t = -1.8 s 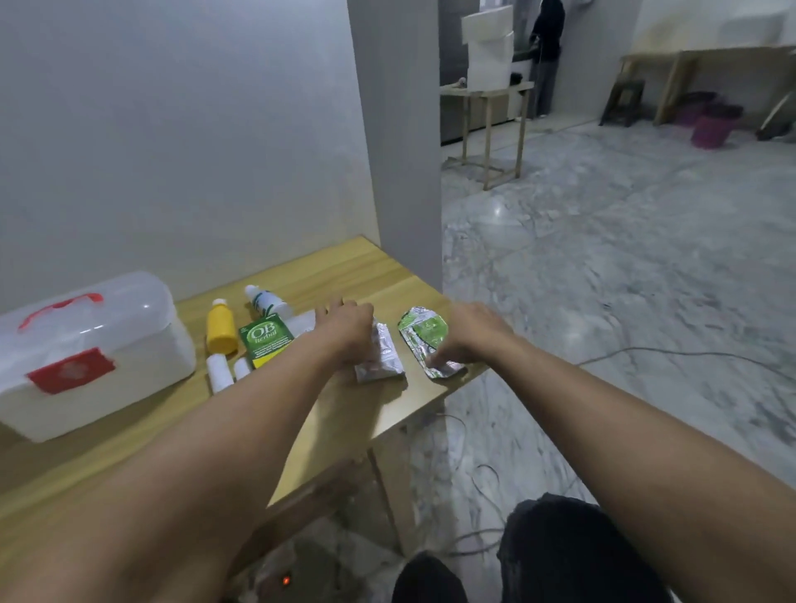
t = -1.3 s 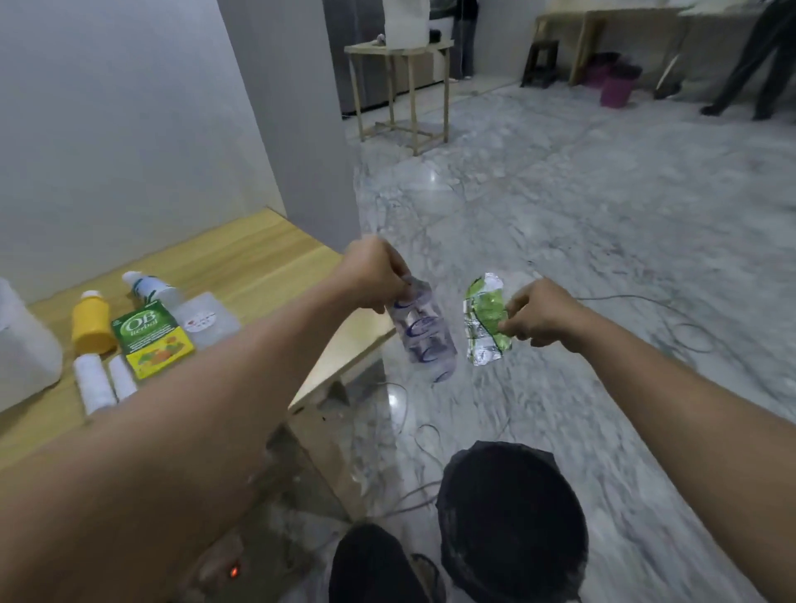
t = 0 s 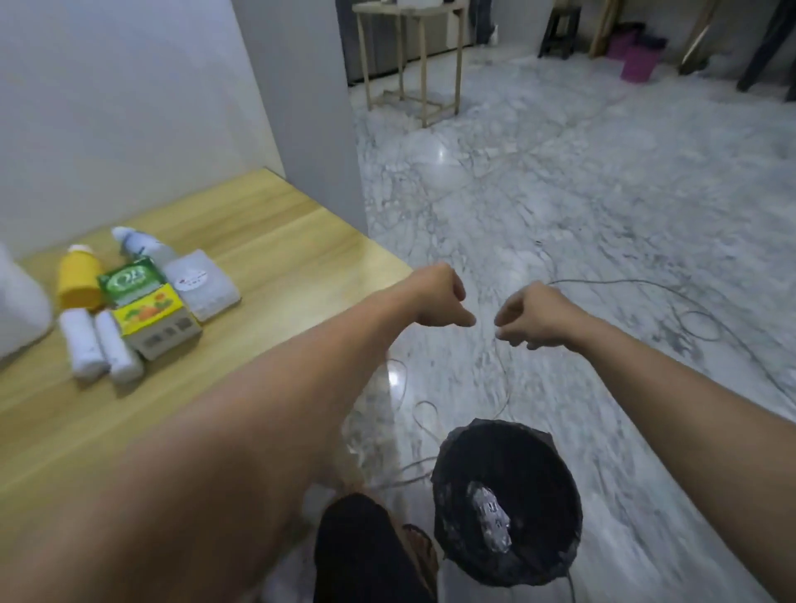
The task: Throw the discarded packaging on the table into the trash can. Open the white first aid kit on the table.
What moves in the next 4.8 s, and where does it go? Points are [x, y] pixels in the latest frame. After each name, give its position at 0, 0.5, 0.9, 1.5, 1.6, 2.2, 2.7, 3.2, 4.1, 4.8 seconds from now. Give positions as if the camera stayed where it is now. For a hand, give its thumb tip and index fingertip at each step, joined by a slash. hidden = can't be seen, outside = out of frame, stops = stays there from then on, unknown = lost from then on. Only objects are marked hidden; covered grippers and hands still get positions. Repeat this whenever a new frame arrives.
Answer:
left hand: [478, 318]/[462, 297] [154, 261]/[146, 233] outside outside outside outside outside outside outside outside
right hand: [498, 335]/[499, 329] [228, 243]/[232, 229] outside outside outside outside outside outside outside outside

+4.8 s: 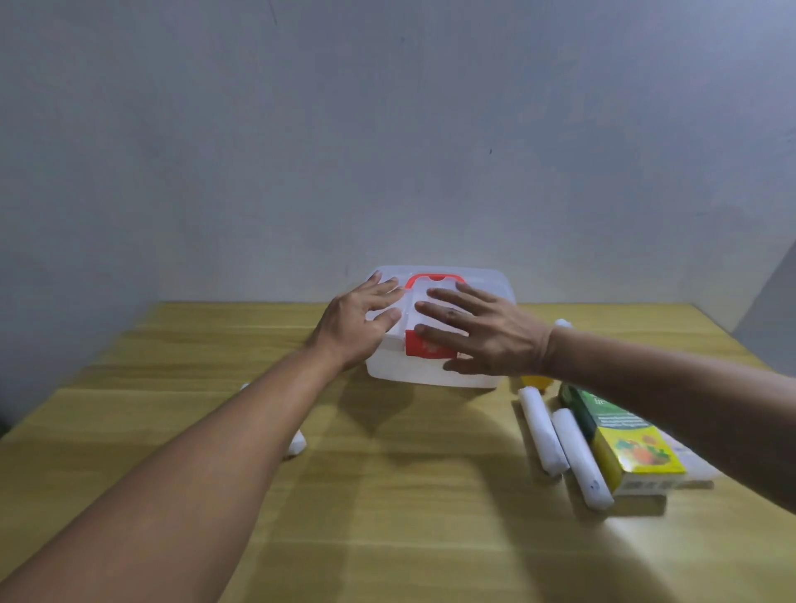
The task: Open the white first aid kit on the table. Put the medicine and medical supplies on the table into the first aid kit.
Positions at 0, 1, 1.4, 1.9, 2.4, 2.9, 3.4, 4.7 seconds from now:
clear first aid kit lid with red handle: [437, 301] [431, 270] [438, 232] stops
green and yellow medicine box: [623, 440] [623, 440] [623, 440] [623, 440] [649, 444] [596, 285] [477, 293] [466, 332]
left hand: [396, 309]/[402, 284] [370, 266]/[357, 271] [405, 317]/[372, 295] [425, 314]/[380, 283] [420, 314]/[398, 281] [419, 318]/[420, 286] [415, 319]/[415, 287] [429, 305]/[419, 286]
right hand: [440, 353]/[422, 316] [449, 262]/[433, 249] [458, 157]/[455, 165] [486, 202]/[477, 191] [573, 403]/[622, 383] [573, 262]/[574, 245] [481, 294]/[480, 249] [622, 381]/[647, 364]

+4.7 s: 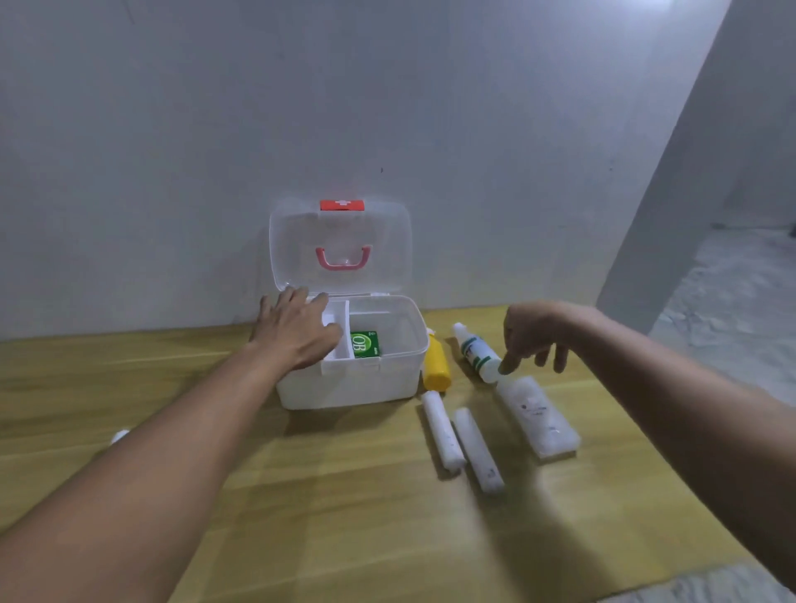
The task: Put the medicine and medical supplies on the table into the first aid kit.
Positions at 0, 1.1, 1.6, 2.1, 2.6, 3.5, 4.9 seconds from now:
flat translucent plastic case: [537, 416] [512, 378] [364, 331] [368, 333] [365, 331] [364, 337] hidden
yellow bottle with white cap: [435, 363] [435, 363] [435, 363] [435, 363] [435, 363] [441, 274] [364, 343]
white bottle with green label: [478, 353] [478, 353] [478, 353] [478, 353] [478, 353] [478, 353] [445, 275]
right hand: [504, 376]/[523, 359] [489, 389]/[499, 368] [373, 341]/[375, 314] [400, 355]/[380, 314] [375, 340]/[370, 309] [428, 272]/[446, 242] [433, 282]/[450, 251]

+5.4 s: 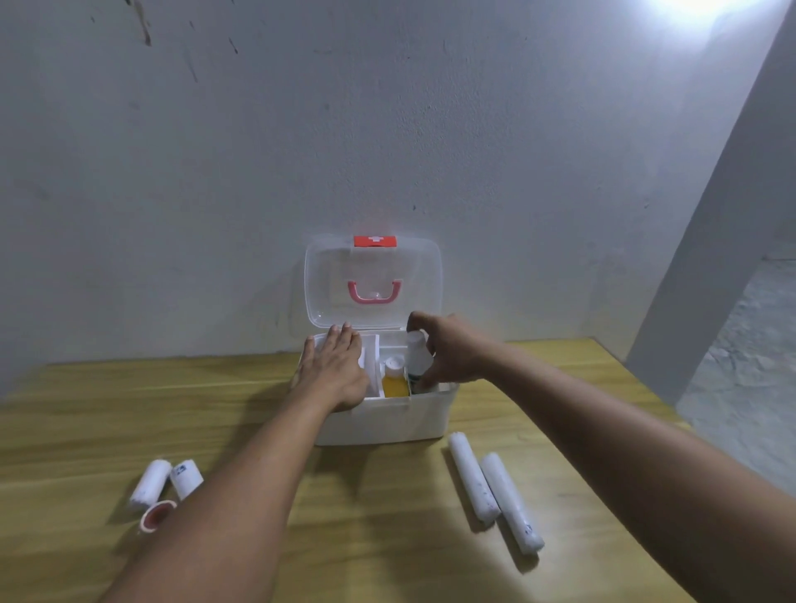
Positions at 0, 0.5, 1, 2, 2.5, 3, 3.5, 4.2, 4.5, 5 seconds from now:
pair of long white bandage rolls: [494, 490] [494, 490] [494, 490] [443, 334] [429, 382] hidden hidden hidden hidden hidden
pair of short white bandage rolls: [168, 481] [168, 481] [168, 481] [168, 481] [168, 481] [168, 481] [168, 481] [198, 501] [195, 495] [271, 361]
left hand: [354, 364]/[354, 322] [353, 362]/[354, 322] [354, 362]/[355, 324] [351, 364]/[351, 323] [357, 359]/[352, 324] [371, 350]/[353, 324] [367, 343]/[350, 317] [207, 465]/[166, 456] [200, 477]/[193, 465] [286, 354]/[283, 333]
right hand: [416, 390]/[406, 334] [428, 391]/[414, 350] [482, 397]/[490, 393] [427, 318]/[445, 288] [421, 364]/[426, 359] [423, 369]/[427, 360] [397, 328]/[412, 327] [399, 333]/[414, 341] stops

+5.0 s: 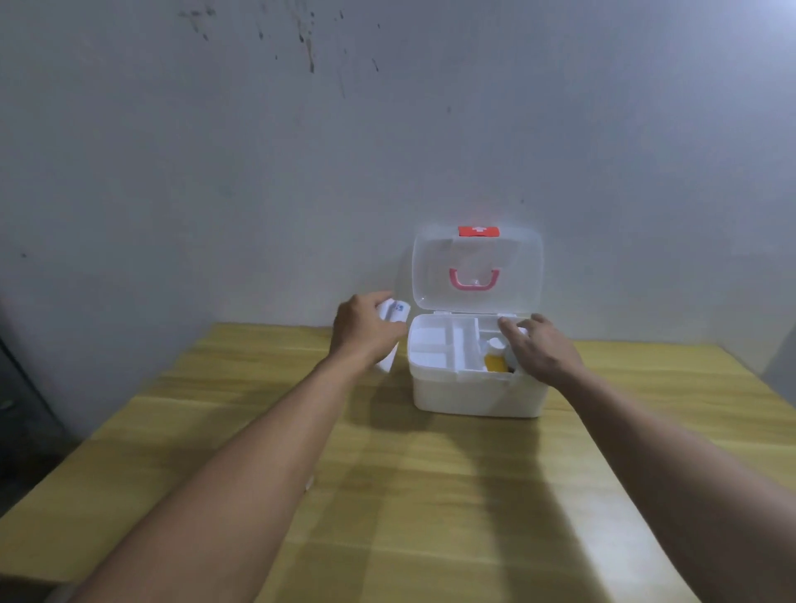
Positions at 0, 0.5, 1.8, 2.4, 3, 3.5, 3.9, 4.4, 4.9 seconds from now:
pair of short white bandage rolls: [391, 331] [444, 326] [460, 344] stops
pair of red and white tape rolls: [305, 450] [305, 450] [305, 450] [305, 450] [295, 463] [326, 454] [431, 340] [447, 358] [437, 357]
left hand: [404, 325]/[401, 308] [450, 324]/[445, 315] [423, 325]/[409, 341] [362, 436]/[346, 404] [310, 473]/[305, 425] [337, 465]/[338, 435] [441, 351]/[439, 327] [456, 357]/[437, 331] [427, 340]/[429, 323]
right hand: [505, 318]/[514, 326] [503, 317]/[515, 324] [504, 314]/[514, 315] [507, 347]/[510, 321] [491, 372]/[508, 321] stops

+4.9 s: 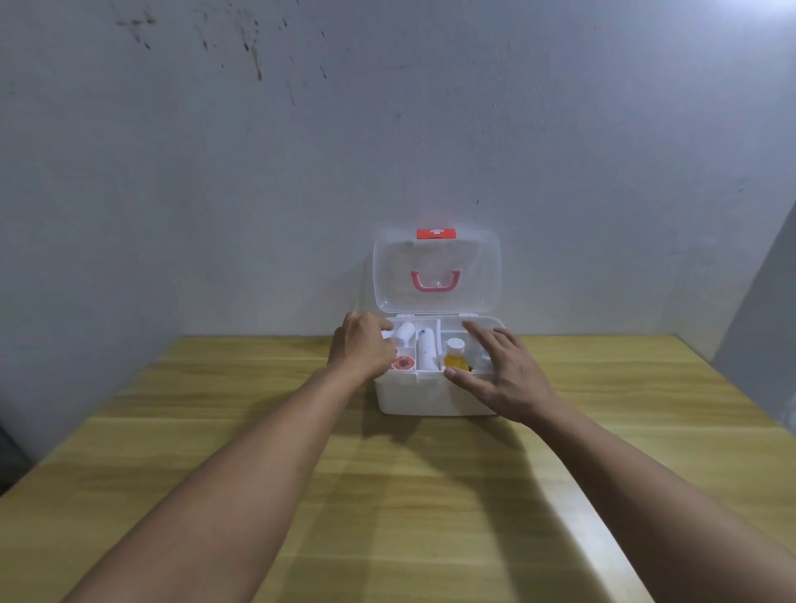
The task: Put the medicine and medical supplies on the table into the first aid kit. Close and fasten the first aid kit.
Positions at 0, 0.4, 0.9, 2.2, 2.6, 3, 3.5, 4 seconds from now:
clear first aid kit lid with red handle: [437, 271] [437, 272] [442, 295] [442, 320] [438, 340] [439, 340] [440, 339] [437, 324]
left hand: [388, 343]/[390, 326] [403, 290]/[396, 284] [372, 297]/[382, 298] [407, 363]/[417, 320] [416, 382]/[415, 330] [424, 383]/[415, 327] [422, 386]/[414, 333] [420, 359]/[414, 311]
right hand: [449, 368]/[467, 319] [450, 369]/[467, 319] [484, 326]/[531, 288] [474, 342]/[467, 325] [470, 365]/[467, 336] [465, 388]/[469, 342] [465, 386]/[470, 345] [458, 356]/[462, 321]

